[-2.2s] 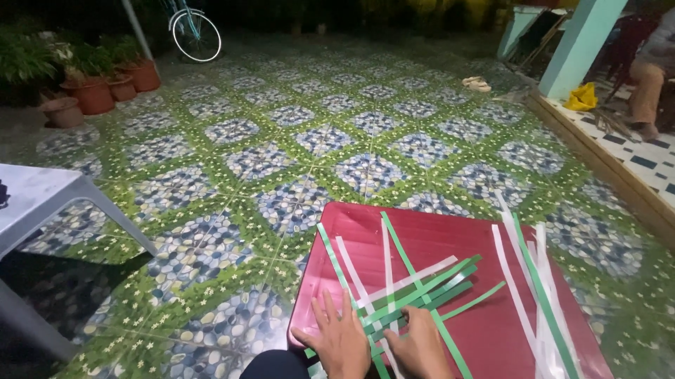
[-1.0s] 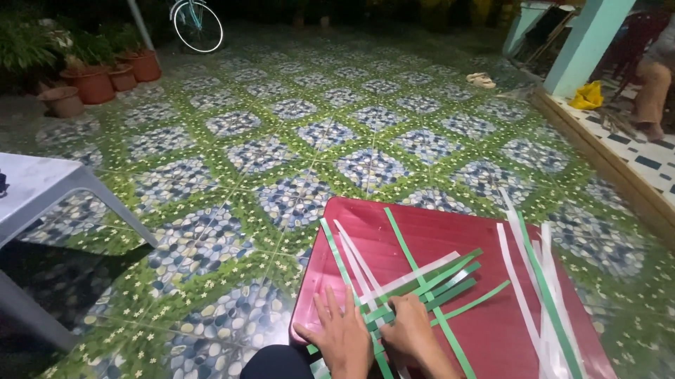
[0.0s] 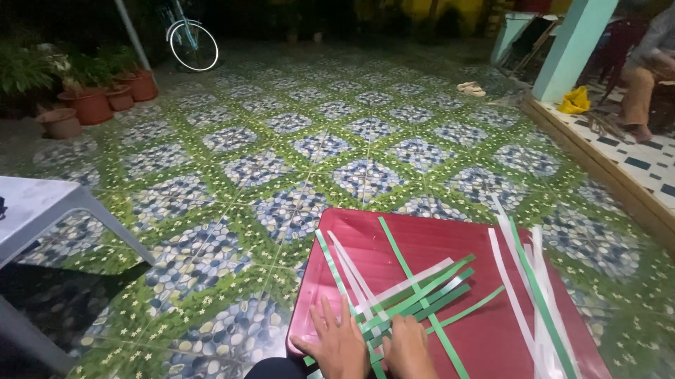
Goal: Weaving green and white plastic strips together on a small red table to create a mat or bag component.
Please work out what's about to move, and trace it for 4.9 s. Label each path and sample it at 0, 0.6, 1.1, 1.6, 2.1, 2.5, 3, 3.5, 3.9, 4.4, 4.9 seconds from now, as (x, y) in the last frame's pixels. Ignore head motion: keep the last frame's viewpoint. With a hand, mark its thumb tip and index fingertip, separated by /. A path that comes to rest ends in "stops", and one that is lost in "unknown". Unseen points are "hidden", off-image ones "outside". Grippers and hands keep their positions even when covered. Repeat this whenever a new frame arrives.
green plastic strip: (423, 300) (423, 300) (422, 302) (425, 298) (420, 299) (421, 300) (421, 305) (406, 304) (406, 304) (402, 303) (396, 305)
right hand: (386, 338)/(392, 329) (395, 332)/(393, 336) (418, 309)/(429, 284) (405, 295)/(417, 265) (409, 299)/(415, 284) (411, 329)/(414, 291) (442, 348)/(443, 336) (423, 366)/(409, 372) (410, 331)/(414, 320) (407, 319)/(410, 315) (406, 321)/(405, 316)

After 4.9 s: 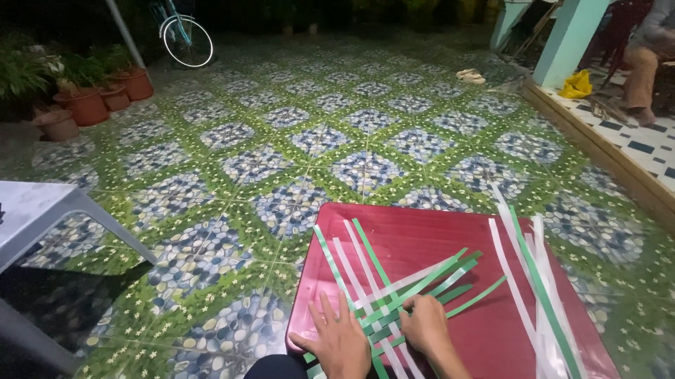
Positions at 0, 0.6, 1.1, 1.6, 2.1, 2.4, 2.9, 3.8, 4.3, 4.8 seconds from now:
left hand: (351, 314)/(339, 290) (350, 315)/(339, 289) (350, 314)/(339, 290) (350, 314)/(339, 289) (351, 315)/(339, 290) (350, 316)/(339, 290) (349, 315)/(338, 290) (428, 309)/(421, 282) (435, 328)/(432, 303) (447, 332)/(444, 318)
right hand: (406, 313)/(405, 309) (409, 315)/(398, 311) (397, 299)/(407, 298) (395, 303)/(400, 289) (413, 313)/(413, 313) (409, 312)/(401, 311) (399, 311)/(396, 299) (524, 305)/(532, 297) (559, 304)/(552, 289) (550, 327)/(544, 318)

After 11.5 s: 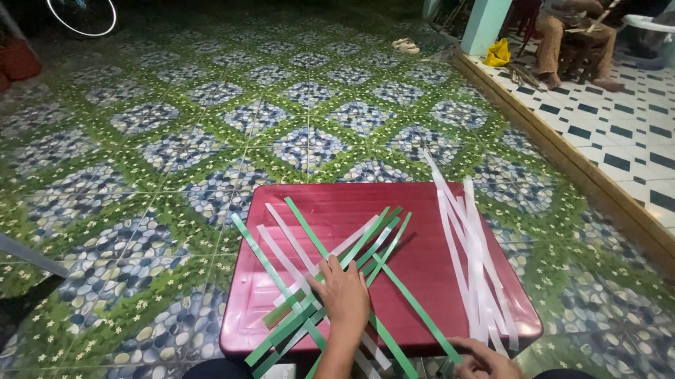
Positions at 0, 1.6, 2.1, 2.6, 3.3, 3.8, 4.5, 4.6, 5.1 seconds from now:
green plastic strip: (424, 315) hidden hidden hidden (395, 312) (397, 304) stops
left hand: (360, 272)/(351, 270) (356, 278)/(348, 268) (356, 276)/(343, 263) (357, 276)/(344, 264) (354, 273)/(343, 261) (346, 274)/(349, 269) (352, 274)/(353, 265) stops

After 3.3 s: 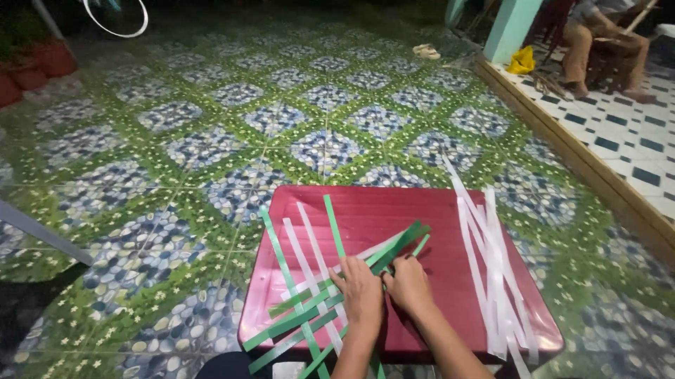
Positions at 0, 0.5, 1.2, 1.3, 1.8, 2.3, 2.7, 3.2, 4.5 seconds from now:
left hand: (372, 277)/(362, 265) (364, 278)/(367, 273) (370, 278)/(372, 270) (372, 279)/(371, 268) (370, 282)/(369, 267) (371, 280)/(361, 257) (372, 281)/(359, 259) (378, 289)/(361, 261) (364, 271)/(357, 259)
right hand: (387, 274)/(393, 272) (395, 273)/(397, 281) (381, 268)/(390, 269) (382, 268)/(385, 264) (384, 270)/(382, 267) (386, 271)/(379, 270) (387, 273)/(393, 282) stops

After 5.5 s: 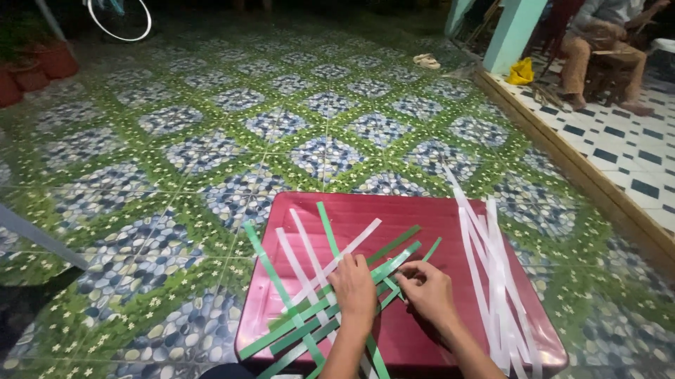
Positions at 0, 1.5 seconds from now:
green plastic strip: (415, 314) (434, 299)
right hand: (396, 275)/(397, 273) (460, 341)/(457, 325)

